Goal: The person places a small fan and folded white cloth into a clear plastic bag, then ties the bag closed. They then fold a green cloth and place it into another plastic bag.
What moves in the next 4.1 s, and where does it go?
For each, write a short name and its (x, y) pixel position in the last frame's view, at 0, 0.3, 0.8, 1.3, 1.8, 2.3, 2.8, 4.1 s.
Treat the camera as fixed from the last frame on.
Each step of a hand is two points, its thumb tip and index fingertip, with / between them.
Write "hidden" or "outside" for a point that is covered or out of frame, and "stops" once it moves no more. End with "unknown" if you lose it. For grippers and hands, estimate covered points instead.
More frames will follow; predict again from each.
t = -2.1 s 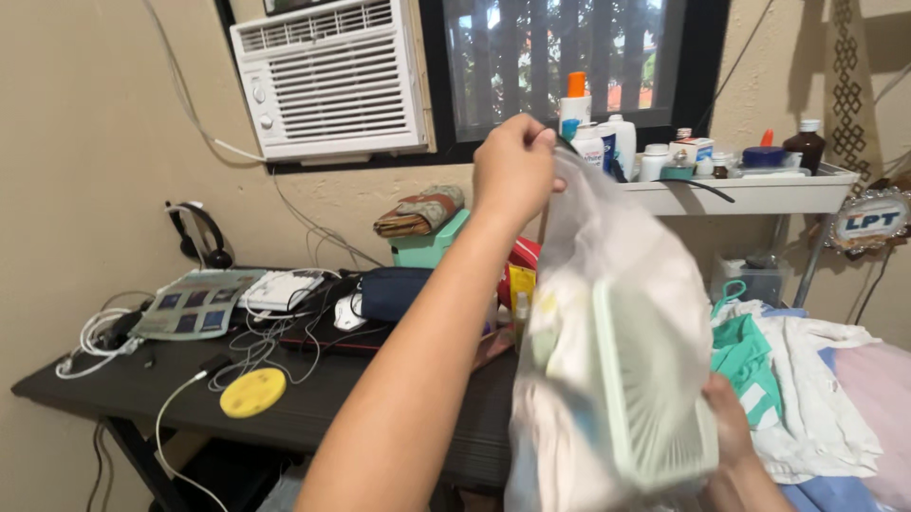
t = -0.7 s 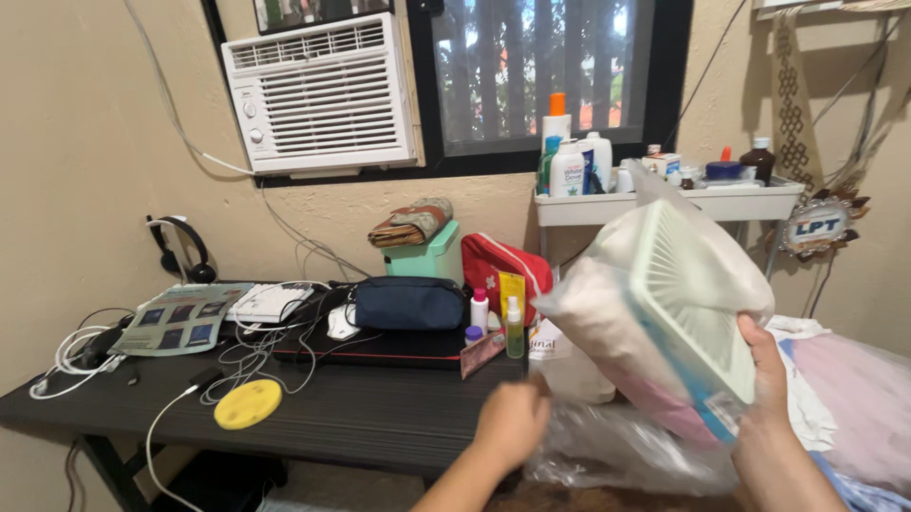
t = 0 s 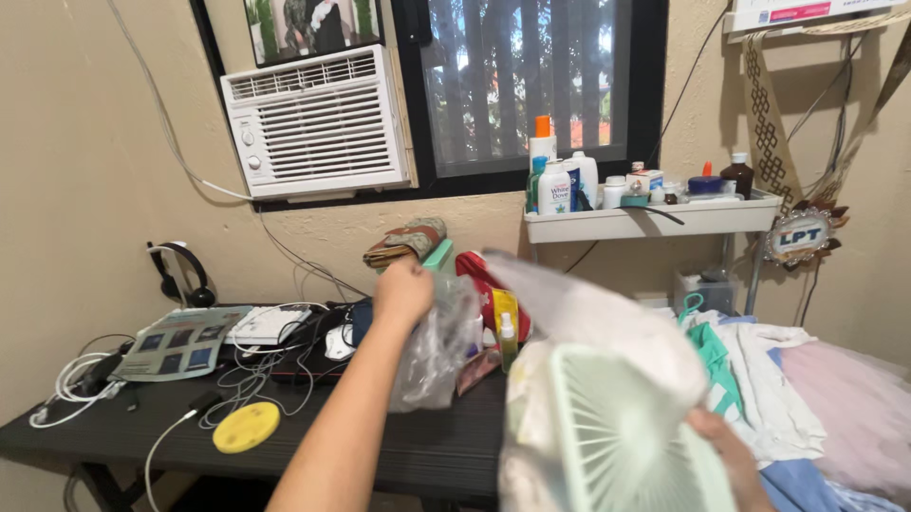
clear bag packed with fan and clothes: (612, 405) (543, 430) (517, 444) (541, 447) (557, 417) (570, 419) (558, 418) (597, 457)
clear plastic bag: (437, 344) (425, 284) (480, 362) (485, 351) (516, 322) (521, 322) (534, 346) (586, 414)
left hand: (426, 269)/(421, 274) (505, 268)/(504, 267) (556, 331)/(556, 341) (576, 345)/(604, 312) (439, 343)/(430, 318) (420, 363)/(424, 359) (469, 405)/(472, 404) (551, 502)/(512, 453)
right hand: (699, 418)/(668, 403) (622, 451)/(608, 383) (595, 502)/(564, 388) (588, 441)/(610, 331) (616, 408)/(607, 344) (641, 394)/(625, 348) (630, 385)/(620, 352) (671, 454)/(677, 448)

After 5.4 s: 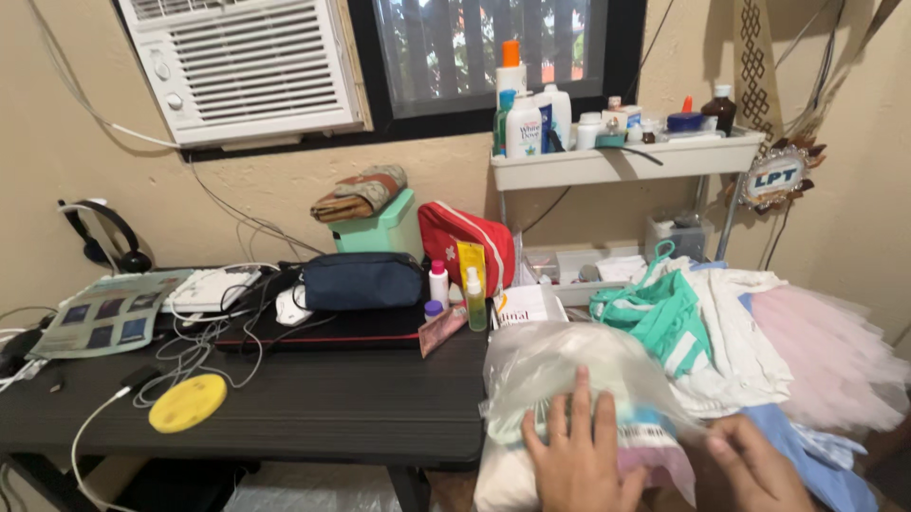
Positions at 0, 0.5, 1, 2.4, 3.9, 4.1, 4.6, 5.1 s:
clear bag packed with fan and clothes: (584, 420) (575, 388) (578, 400) (571, 434) (555, 384) (565, 379) (577, 399) (566, 399)
clear plastic bag: (584, 377) (575, 364) (578, 375) (571, 416) (555, 375) (566, 369) (578, 389) (566, 399)
left hand: (642, 474)/(604, 391) (612, 389)/(550, 316) (633, 433)/(586, 365) (483, 440)/(462, 448) (501, 263)/(491, 236) (490, 263)/(474, 236) (545, 255)/(549, 254) (557, 302)/(569, 297)
right hand: (714, 446)/(710, 442) (653, 392)/(656, 369) (659, 445)/(674, 411) (648, 509)/(647, 457) (593, 348)/(579, 322) (668, 327)/(653, 280) (622, 278)/(607, 281) (575, 309)/(558, 288)

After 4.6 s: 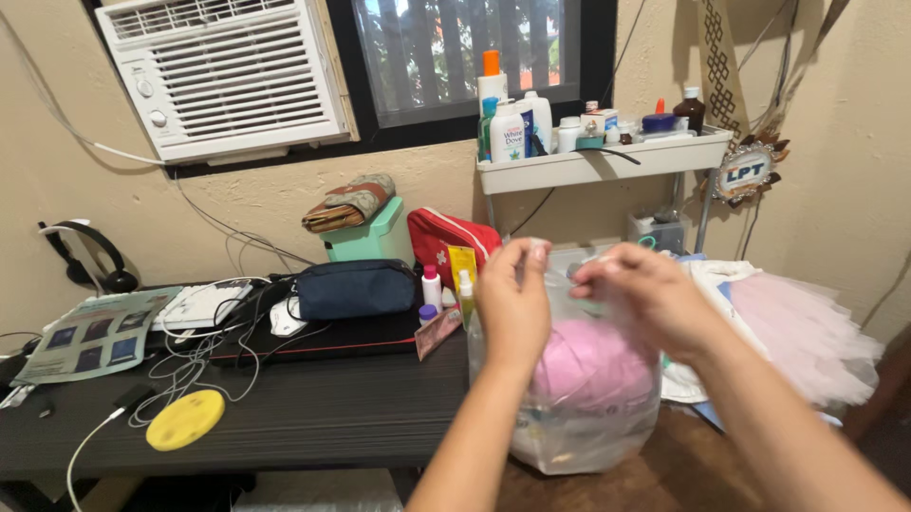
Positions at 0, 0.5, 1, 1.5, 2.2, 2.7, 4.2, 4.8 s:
clear bag packed with fan and clothes: (576, 387) (565, 389) (559, 394) (555, 398) (544, 389) (552, 384) (555, 393) (552, 398)
clear plastic bag: (576, 377) (565, 389) (559, 394) (555, 398) (544, 389) (552, 384) (555, 393) (552, 398)
left hand: (537, 250)/(541, 249) (551, 296)/(562, 291) (549, 300)/(546, 298) (549, 311)/(533, 307) (533, 283)/(521, 293) (518, 311)/(505, 311) (550, 314)/(552, 310) (542, 310)/(535, 311)
right hand: (611, 268)/(597, 273) (568, 302)/(551, 282) (559, 313)/(552, 295) (559, 307)/(559, 302) (537, 308)/(545, 299) (580, 317)/(587, 316) (561, 317)/(550, 309) (555, 319)/(560, 313)

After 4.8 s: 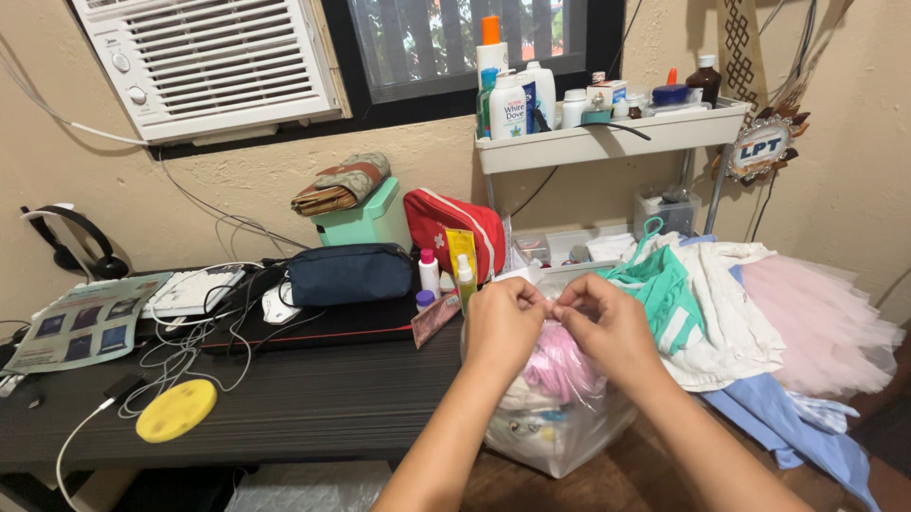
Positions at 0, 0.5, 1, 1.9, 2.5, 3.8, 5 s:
clear bag packed with fan and clothes: (555, 395) (558, 390) (558, 384) (550, 388) (549, 383) (302, 335) (284, 335)
clear plastic bag: (555, 395) (558, 390) (558, 384) (550, 388) (549, 383) (302, 335) (284, 335)
left hand: (545, 302)/(537, 303) (553, 308)/(544, 303) (548, 300)/(548, 294) (543, 303)/(535, 306) (524, 308)/(511, 302) (244, 326)/(255, 306) (234, 321)/(207, 318)
right hand: (559, 311)/(564, 304) (562, 312)/(564, 306) (562, 300)/(550, 307) (561, 308)/(564, 298) (571, 312)/(573, 299) (329, 347)/(360, 304) (319, 353)/(356, 305)

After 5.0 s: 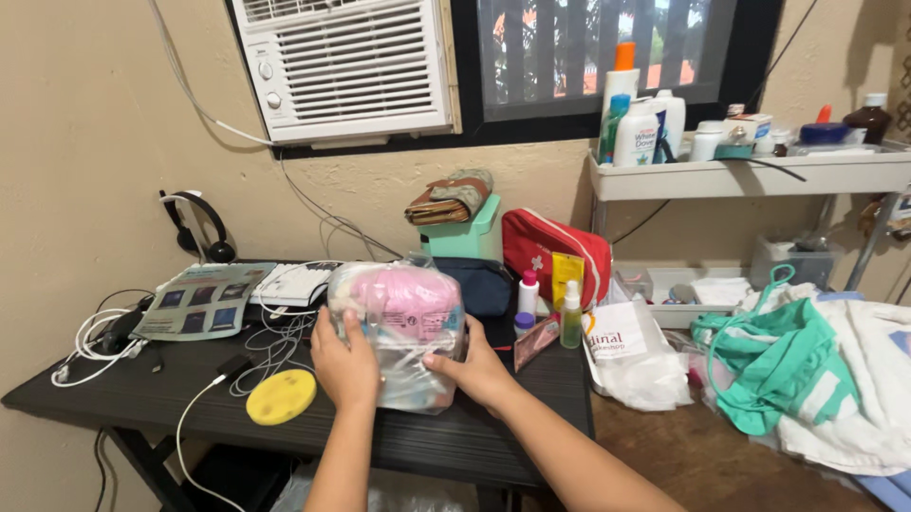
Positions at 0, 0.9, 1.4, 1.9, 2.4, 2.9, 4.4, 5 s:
translucent white plastic bag: (631, 356) (650, 346) (660, 386) (665, 433) (647, 464) (620, 425) (673, 430) (662, 407)
left hand: (351, 315)/(324, 308) (667, 412)/(641, 349) (589, 347)/(581, 339) (549, 357)/(563, 358) (603, 345)/(621, 360) (495, 312)/(496, 310) (640, 440)/(598, 366) (661, 450)/(648, 440)
right hand: (426, 358)/(459, 314) (660, 373)/(672, 369) (764, 427)/(755, 419) (780, 383)/(792, 341) (651, 484)/(662, 379) (750, 399)/(738, 399) (722, 422)/(734, 392) (749, 405)/(749, 406)

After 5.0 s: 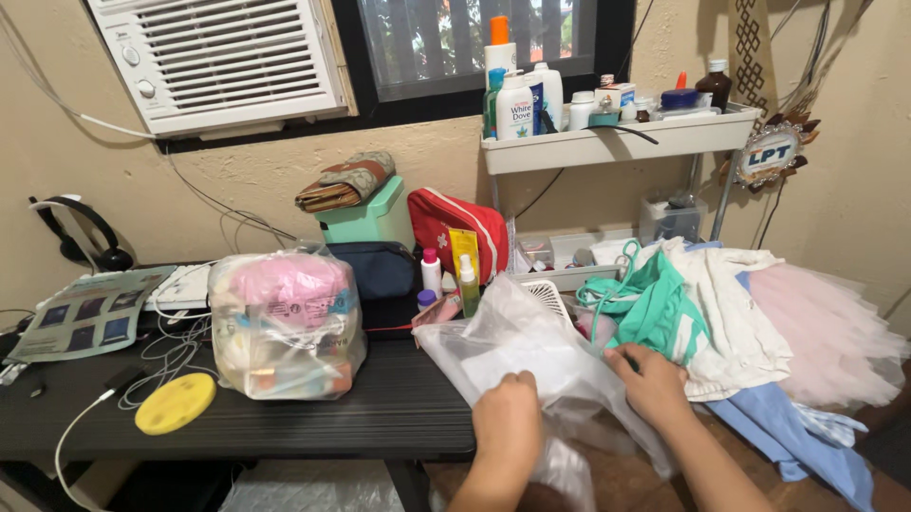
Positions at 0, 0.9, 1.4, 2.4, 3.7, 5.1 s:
translucent white plastic bag: (534, 363) (564, 367) (543, 364) (510, 423) stops
green cloth with white stripes: (648, 304) (648, 304) (648, 304) (677, 261) (569, 338) (624, 401)
left hand: (536, 401)/(526, 394) (562, 372)/(549, 363) (603, 404)/(576, 384) (632, 317)/(602, 281) (483, 272)/(490, 273) (521, 302)/(524, 309)
right hand: (610, 350)/(613, 352) (593, 449)/(564, 421) (637, 324)/(672, 274) (680, 173)/(685, 174) (659, 309)/(675, 295) (708, 304)/(699, 311)

